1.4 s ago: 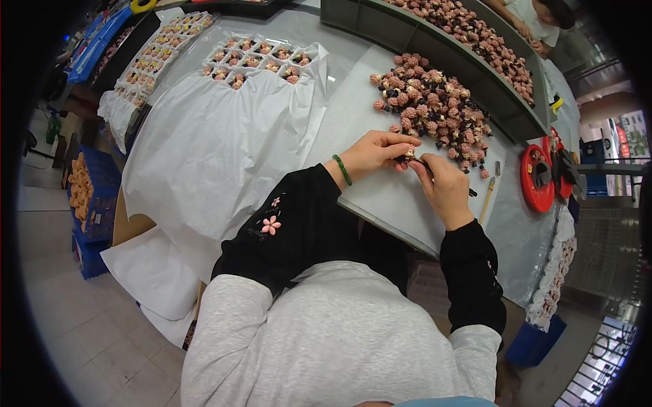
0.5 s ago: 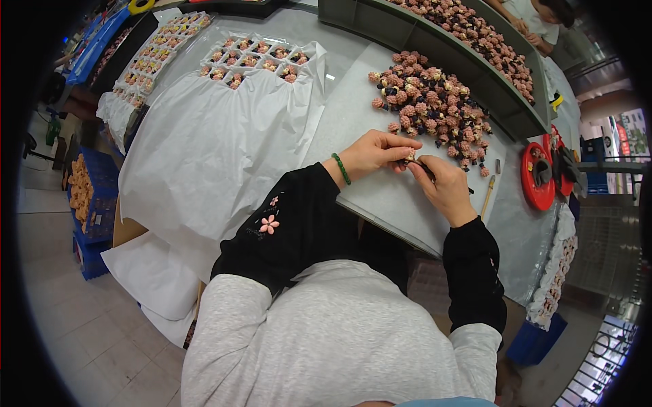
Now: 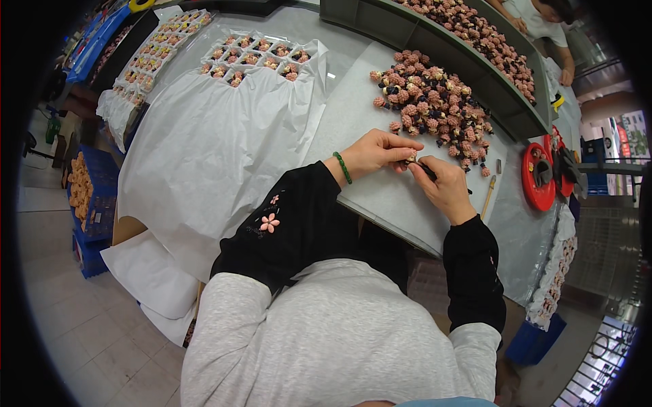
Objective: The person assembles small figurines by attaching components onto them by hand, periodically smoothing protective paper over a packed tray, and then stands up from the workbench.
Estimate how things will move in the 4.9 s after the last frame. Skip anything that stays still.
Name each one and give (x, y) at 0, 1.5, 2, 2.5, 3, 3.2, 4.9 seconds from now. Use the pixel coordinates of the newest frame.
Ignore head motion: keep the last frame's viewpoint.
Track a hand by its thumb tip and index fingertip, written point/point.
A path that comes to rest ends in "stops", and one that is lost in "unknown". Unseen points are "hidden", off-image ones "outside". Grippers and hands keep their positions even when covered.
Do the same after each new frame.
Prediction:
small pink-haired figurine: (409, 159) (405, 155) (414, 146) (414, 153) stops
black craft knife: (441, 177) (463, 193) (455, 176) (448, 180) (448, 182) hidden (449, 184)
left hand: (410, 152)/(421, 148) (408, 147)/(418, 142) (412, 145)/(421, 134) (411, 148)/(417, 140) (413, 150)/(418, 142) stops
right hand: (414, 168)/(420, 165) (440, 176)/(447, 172) (436, 159)/(442, 154) (422, 164)/(430, 159) (422, 165)/(430, 159) unknown

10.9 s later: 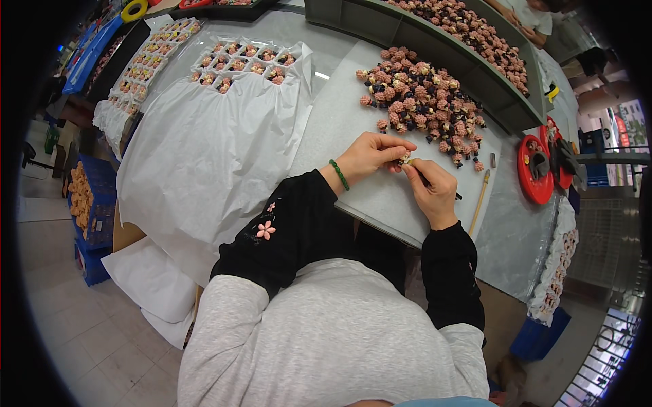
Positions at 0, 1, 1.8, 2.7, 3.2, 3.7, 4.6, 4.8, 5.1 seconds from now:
left hand: (404, 150)/(414, 149) (398, 156)/(400, 147) (397, 158)/(398, 148) (397, 155)/(399, 145) (396, 148)/(405, 141) (396, 147)/(406, 143) stops

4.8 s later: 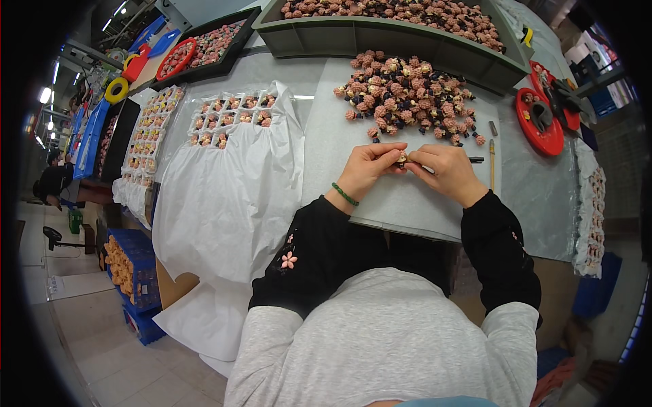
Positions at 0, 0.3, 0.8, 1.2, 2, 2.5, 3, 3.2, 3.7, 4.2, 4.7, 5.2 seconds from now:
black craft knife: (444, 161) (443, 161) (443, 164) (443, 162) (442, 162) (442, 163) (444, 167) (444, 169) (446, 174) (492, 174) (521, 174) (521, 174)
left hand: (395, 152)/(404, 145) (395, 152)/(404, 145) (396, 152)/(405, 146) (396, 153)/(405, 147) (399, 154)/(406, 147) (398, 154)/(406, 147) (399, 154)/(407, 148) (399, 154)/(406, 147) (395, 147)/(402, 142) (395, 148)/(397, 140) (391, 149)/(396, 142) (386, 142)/(389, 135)

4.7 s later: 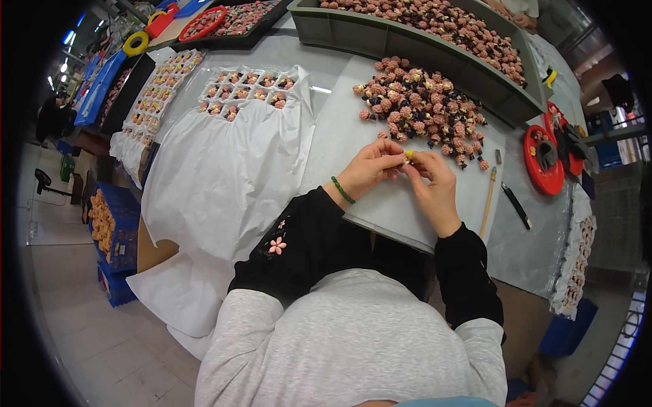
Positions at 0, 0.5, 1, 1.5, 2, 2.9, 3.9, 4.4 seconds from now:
small pink-haired figurine: (404, 163) (408, 157) (405, 158) (323, 124) (292, 120) (247, 116) stops
small pink-haired figurine: (383, 135) (383, 135) (383, 135) (383, 135) (383, 135) (389, 136) (402, 152) (400, 153)
left hand: (397, 156)/(402, 150) (393, 148)/(398, 142) (403, 160)/(405, 143) (326, 132)/(325, 100) (260, 115)/(244, 100) (385, 135)/(386, 127) (389, 142)/(399, 138) (391, 147)/(399, 139)
right hand: (410, 168)/(412, 154) (415, 164)/(416, 154) (406, 169)/(409, 163) (407, 168)/(403, 168) (400, 170)/(396, 170) (404, 161)/(406, 143) (416, 147)/(415, 147) (401, 156)/(400, 149)

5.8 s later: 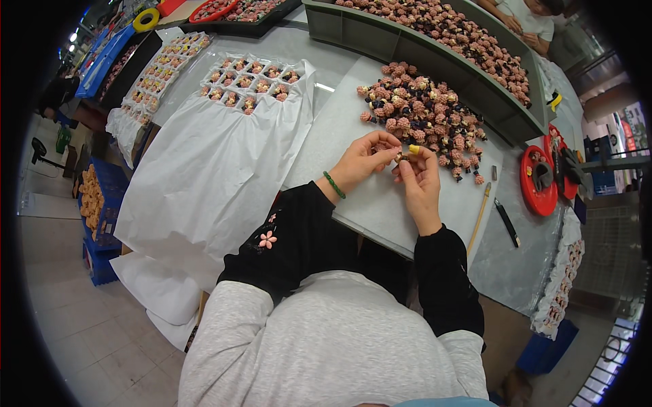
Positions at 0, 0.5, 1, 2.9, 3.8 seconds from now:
small pink-haired figurine: (400, 159) (398, 155) (399, 164) (271, 110) (271, 110)
left hand: (395, 151)/(399, 147) (391, 154)/(395, 142) (396, 161)/(403, 145) (400, 131)/(409, 118) (388, 146)/(396, 137)
right hand: (405, 161)/(406, 151) (401, 164)/(409, 150) (408, 156)/(408, 155) (424, 154)/(409, 153) (404, 162)/(418, 145)

